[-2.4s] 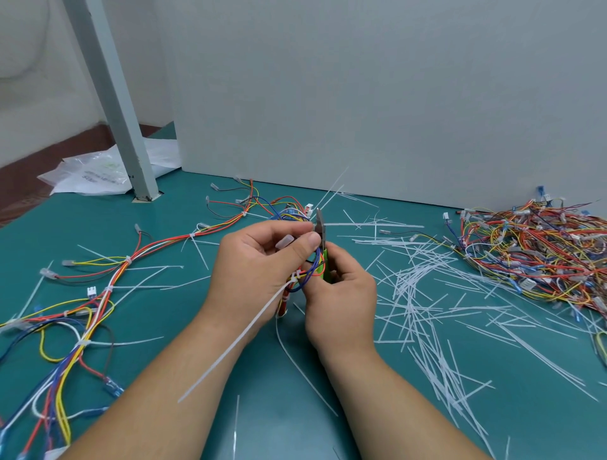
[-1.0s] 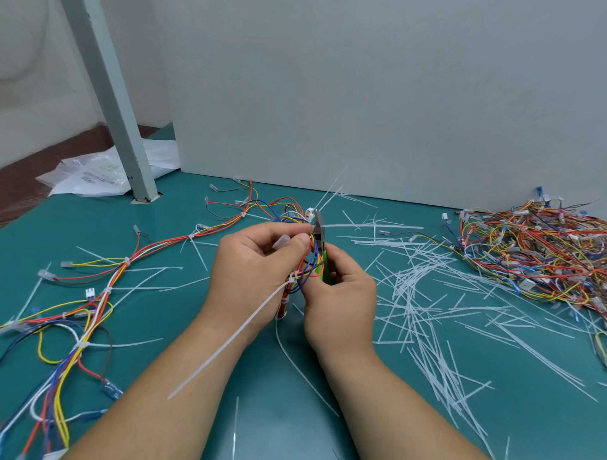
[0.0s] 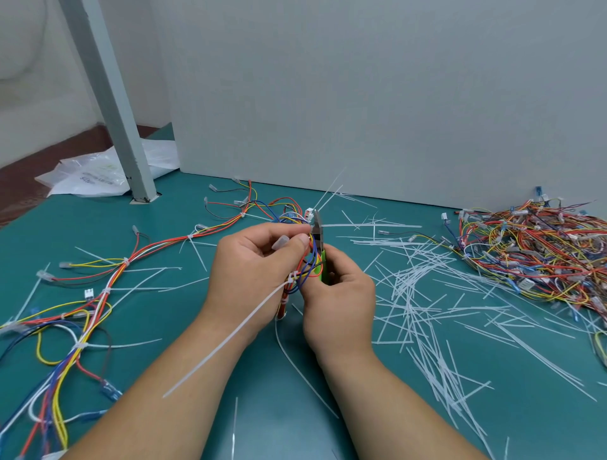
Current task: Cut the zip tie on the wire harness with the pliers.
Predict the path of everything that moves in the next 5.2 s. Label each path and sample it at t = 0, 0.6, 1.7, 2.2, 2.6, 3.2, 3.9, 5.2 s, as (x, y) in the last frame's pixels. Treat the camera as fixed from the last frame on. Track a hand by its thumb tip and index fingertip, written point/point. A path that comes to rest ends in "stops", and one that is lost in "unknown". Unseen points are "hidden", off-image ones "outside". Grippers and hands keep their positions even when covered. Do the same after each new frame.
left hand: (306, 236)/(314, 226) (292, 233)/(303, 226) (295, 234)/(305, 226) (296, 235)/(306, 225) (298, 234)/(309, 226) (304, 236)/(311, 225) (304, 237)/(313, 225) (314, 246)/(320, 232)
right hand: (291, 263)/(294, 252) (284, 279)/(297, 224) (288, 262)/(291, 250) (292, 263)/(291, 253) (290, 261)/(293, 252) (292, 261)/(292, 252) (293, 263)/(292, 247) (299, 260)/(301, 250)

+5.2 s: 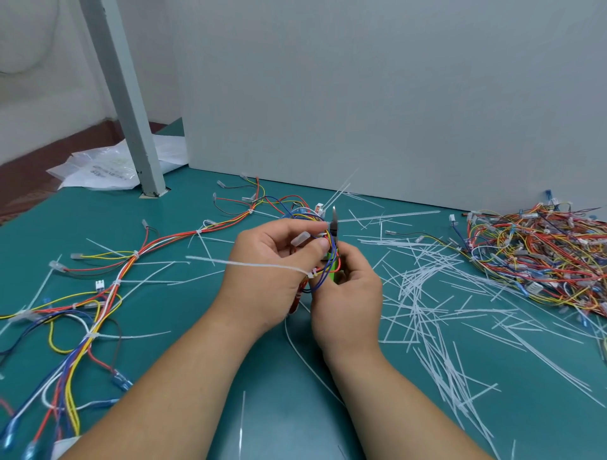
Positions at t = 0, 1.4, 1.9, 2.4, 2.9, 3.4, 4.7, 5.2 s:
green-handled cutting pliers: (334, 242) (348, 235) (345, 238) (346, 239) (342, 240) (342, 238) (337, 241) (344, 241)
multicolored wire harness: (327, 252) (338, 244) (330, 240) (332, 235) (329, 234) (329, 232) stops
left hand: (324, 243)/(332, 229) (340, 240)/(314, 235) (339, 248)/(342, 236) (327, 248)/(337, 232) (328, 245)/(335, 227) (327, 245)/(334, 226) (324, 237)/(331, 218) (325, 240)/(332, 218)
right hand: (308, 257)/(310, 247) (319, 253)/(314, 248) (322, 251)/(315, 235) (320, 252)/(315, 232) (317, 249)/(310, 233) (316, 250)/(311, 231) (313, 248)/(305, 237) (322, 247)/(319, 232)

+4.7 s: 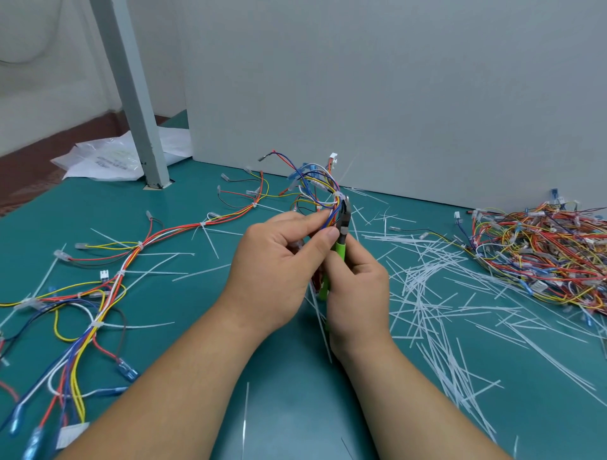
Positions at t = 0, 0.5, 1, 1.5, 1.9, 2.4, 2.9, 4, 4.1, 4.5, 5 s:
green-handled cutting pliers: (342, 235) (349, 235) (346, 235) (348, 234) (345, 236) (346, 235) (375, 243) (380, 247) (381, 248) (383, 249) (398, 249)
multicolored wire harness: (330, 220) (332, 223) (333, 223) (333, 223) (333, 225) (334, 226) (331, 224) (346, 253) (352, 252) (353, 255) (358, 258)
left hand: (330, 230)/(337, 211) (331, 234)/(339, 212) (332, 235)/(340, 213) (330, 234)/(340, 213) (331, 236)/(339, 215) (332, 238)/(340, 217) (331, 234)/(341, 213) (349, 262)/(351, 228) (346, 246)/(342, 219) (341, 249)/(340, 222) (346, 285)/(339, 215)
right hand: (319, 242)/(311, 230) (328, 240)/(325, 226) (322, 241)/(319, 220) (322, 242)/(319, 221) (319, 242)/(316, 223) (321, 241)/(317, 224) (351, 240)/(351, 232) (352, 233)/(352, 230) (356, 233)/(351, 229) (360, 233)/(355, 235) (379, 230)/(374, 231)

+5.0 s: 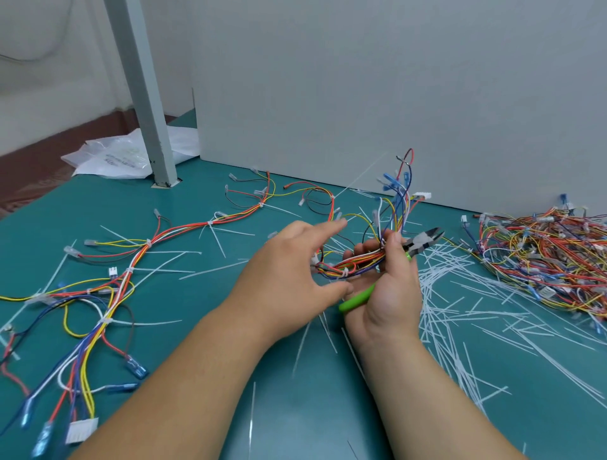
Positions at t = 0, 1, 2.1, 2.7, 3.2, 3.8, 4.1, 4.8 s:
green-handled cutting pliers: (406, 252) (398, 249) (381, 249) (393, 246) (380, 248) (376, 250) (374, 250) (375, 256)
multicolored wire harness: (365, 260) (359, 257) (346, 244) (354, 240) (350, 234) (347, 235) (341, 235) (342, 240)
left hand: (354, 287)/(347, 216) (349, 273)/(358, 261) (344, 256)/(336, 206) (338, 253)/(346, 252) (339, 236)/(353, 233) (343, 260)/(348, 251) (347, 245)/(341, 220) (334, 226)/(339, 244)
right hand: (388, 232)/(382, 234) (381, 231)/(373, 223) (355, 234)/(347, 227) (382, 225)/(371, 226) (359, 232)/(359, 230) (348, 231)/(347, 230) (350, 233)/(342, 233) (337, 240)/(346, 240)

